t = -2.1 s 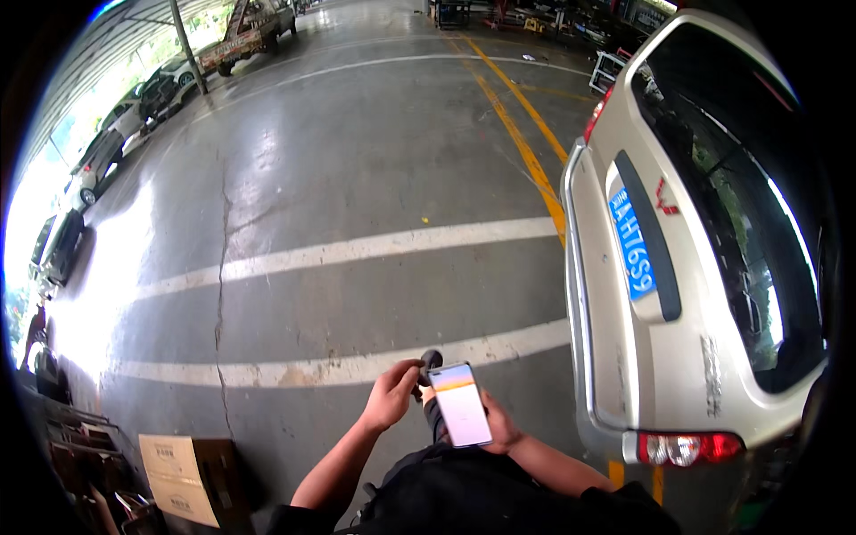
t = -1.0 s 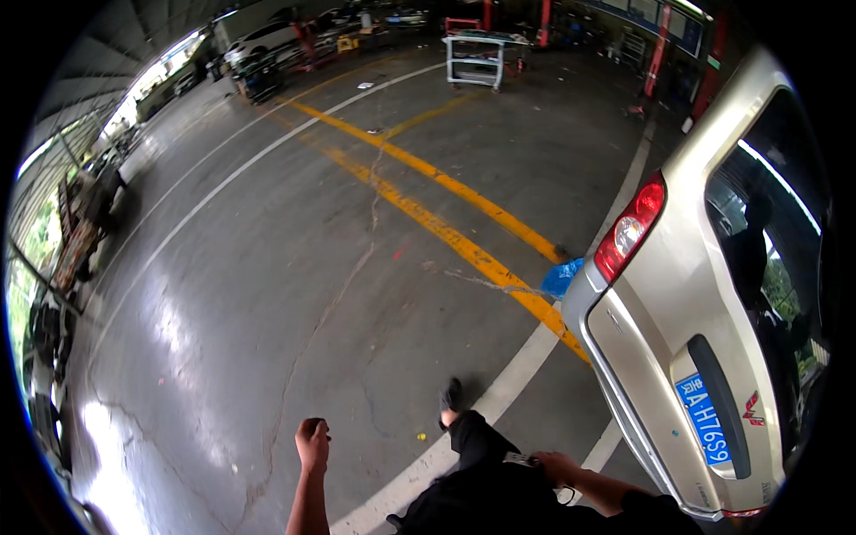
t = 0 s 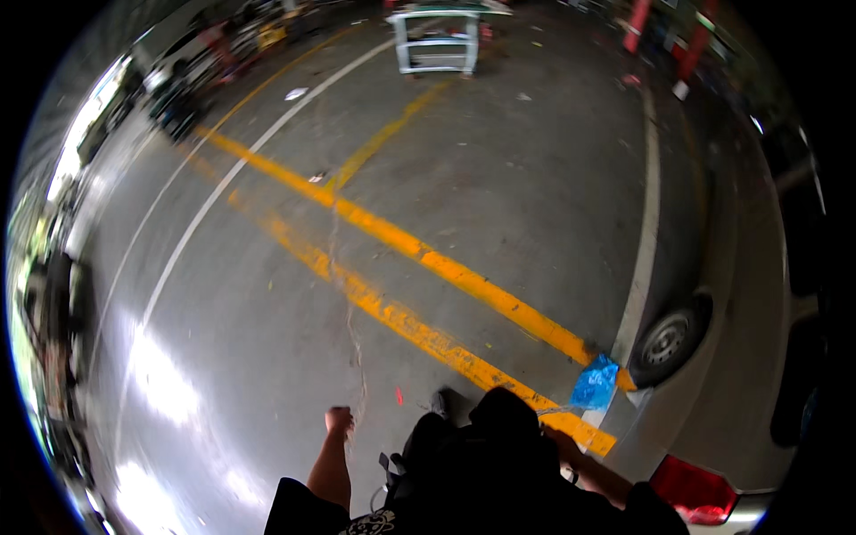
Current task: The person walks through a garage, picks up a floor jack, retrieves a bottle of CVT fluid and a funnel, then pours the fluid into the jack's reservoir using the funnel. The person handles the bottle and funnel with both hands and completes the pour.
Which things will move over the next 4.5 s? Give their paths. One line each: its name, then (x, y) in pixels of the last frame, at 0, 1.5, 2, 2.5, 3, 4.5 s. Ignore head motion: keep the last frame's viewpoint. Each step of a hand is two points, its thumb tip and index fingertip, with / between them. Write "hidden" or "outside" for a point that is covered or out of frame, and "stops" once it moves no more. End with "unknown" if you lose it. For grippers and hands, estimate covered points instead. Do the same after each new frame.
red floor jack with long handle: (630, 82) (630, 82) (630, 82) (630, 82) (630, 82) (641, 67)
left hand: (344, 407)/(350, 413) (460, 89)/(462, 91) (494, 85)/(494, 86) (552, 54)/(550, 55) (585, 62)/(584, 61) (664, 44)/(661, 42)
right hand: (535, 448)/(536, 434) (547, 160)/(547, 162) (595, 107)/(595, 112) (606, 99)/(604, 102) (649, 100)/(649, 103) (694, 101)/(695, 101)

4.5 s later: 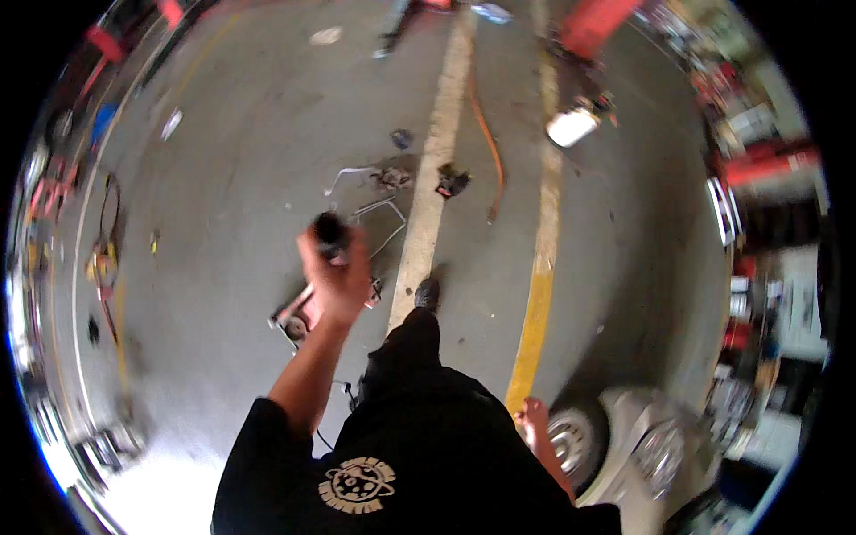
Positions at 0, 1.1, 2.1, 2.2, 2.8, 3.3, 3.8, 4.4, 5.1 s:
red floor jack with long handle: (310, 310) (340, 300) (337, 330) (338, 327) (350, 326) (368, 315) (373, 302) (362, 312) (275, 331)
left hand: (365, 234)/(342, 217) (565, 231)/(551, 223) (595, 336)/(590, 344) (589, 336)/(590, 349) (505, 328)/(504, 335) (504, 318)/(502, 323) (506, 315)/(505, 321) (511, 315)/(511, 320) (402, 346)/(396, 359)
right hand: (519, 412)/(524, 405) (565, 153)/(566, 155) (566, 157)/(565, 157) (555, 159)/(554, 158) (476, 228)/(470, 227) (467, 247)/(460, 244) (458, 251)/(452, 248) (458, 253)/(450, 251) (464, 246)/(453, 244)

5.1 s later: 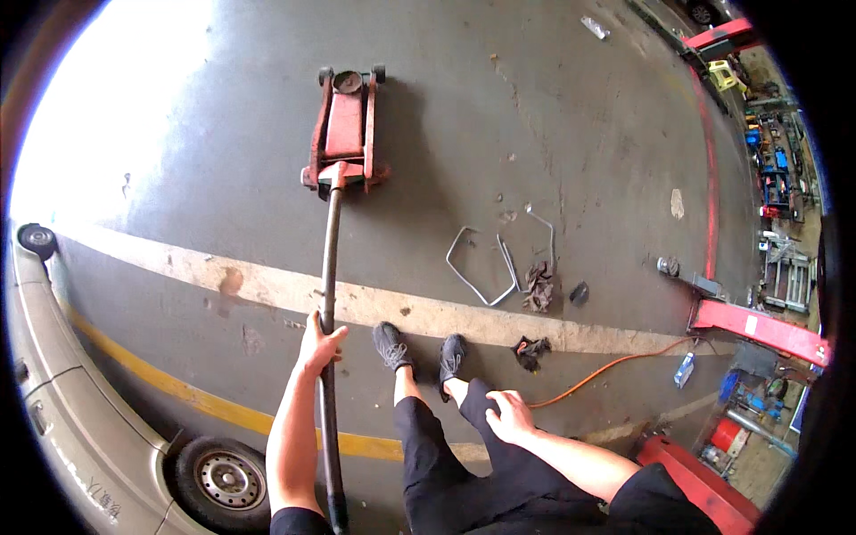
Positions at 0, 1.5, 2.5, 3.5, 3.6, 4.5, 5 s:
red floor jack with long handle: (345, 127) outside outside outside outside outside outside
left hand: (343, 331)/(320, 317) (433, 2)/(431, 15) outside outside outside outside outside
right hand: (489, 411)/(490, 396) (522, 30)/(522, 33) (632, 38)/(629, 42) (629, 1)/(625, 3) (631, 5)/(627, 7) unknown

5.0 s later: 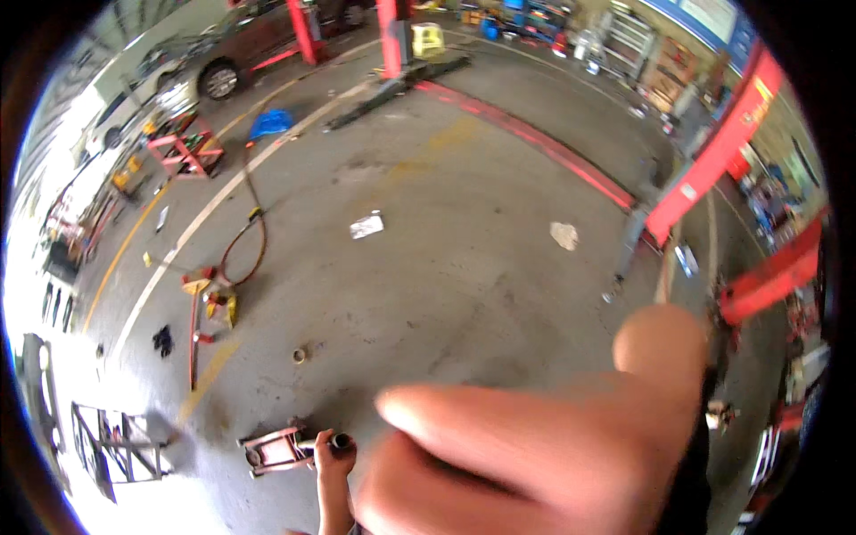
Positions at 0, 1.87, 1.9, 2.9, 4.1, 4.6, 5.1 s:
red floor jack with long handle: (278, 452) (296, 466) (295, 468) (298, 478) (297, 456) (308, 397) hidden
left hand: (331, 430)/(332, 432) (466, 478)/(468, 480) (465, 477)/(467, 479) (462, 439)/(467, 441) (488, 469)/(495, 476) (457, 408)/(458, 414) (376, 211)/(376, 214)
right hand: (397, 507)/(413, 491) (513, 320)/(509, 318) (513, 318)/(510, 316) (529, 317)/(527, 316) (507, 302)/(507, 299) (529, 247)/(530, 249) (563, 210)/(562, 216)

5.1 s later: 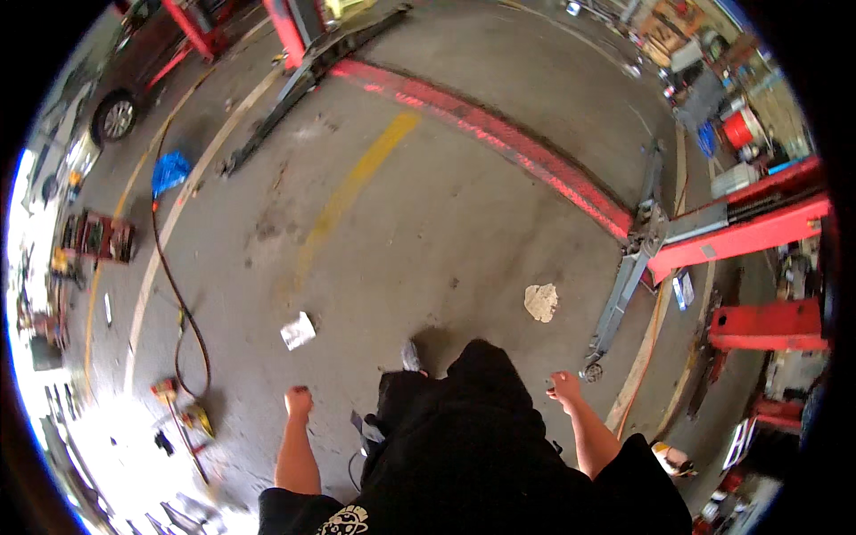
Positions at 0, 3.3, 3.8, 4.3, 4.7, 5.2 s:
left hand: (309, 389)/(310, 389) outside outside outside outside outside
right hand: (551, 377)/(549, 377) outside outside outside outside outside

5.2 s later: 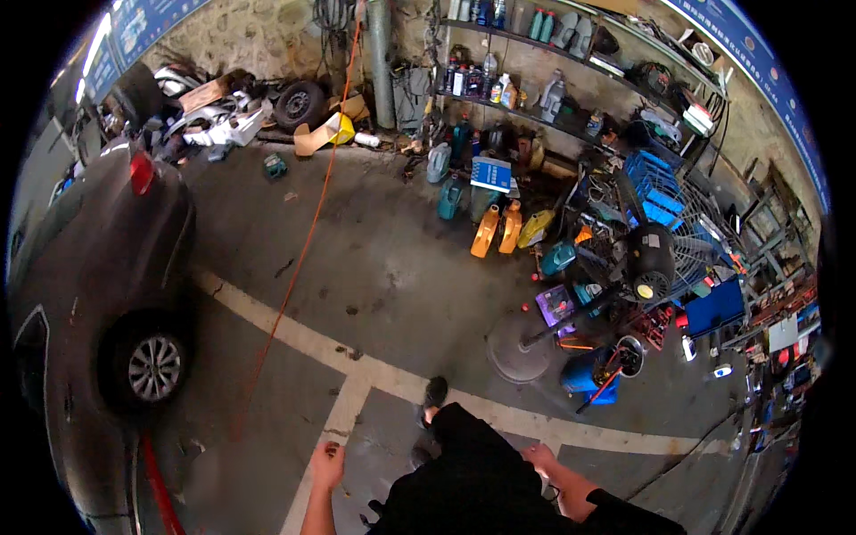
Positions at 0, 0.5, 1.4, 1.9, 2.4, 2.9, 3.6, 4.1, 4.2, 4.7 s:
left hand: (342, 449)/(336, 448) (295, 403)/(293, 410) (321, 201)/(323, 202) (352, 235)/(349, 238) (347, 218)/(347, 220) (343, 220)/(339, 222) (383, 134)/(380, 136) (441, 91)/(438, 90) (447, 92)/(443, 91) (449, 96)/(443, 97)
right hand: (519, 455)/(519, 453) (481, 351)/(483, 352) (477, 296)/(475, 305) (484, 302)/(478, 311) (482, 298)/(476, 304) (474, 299)/(469, 309) (482, 234)/(479, 240) (461, 243)/(458, 247) (429, 248)/(426, 253) (429, 202)/(424, 203)

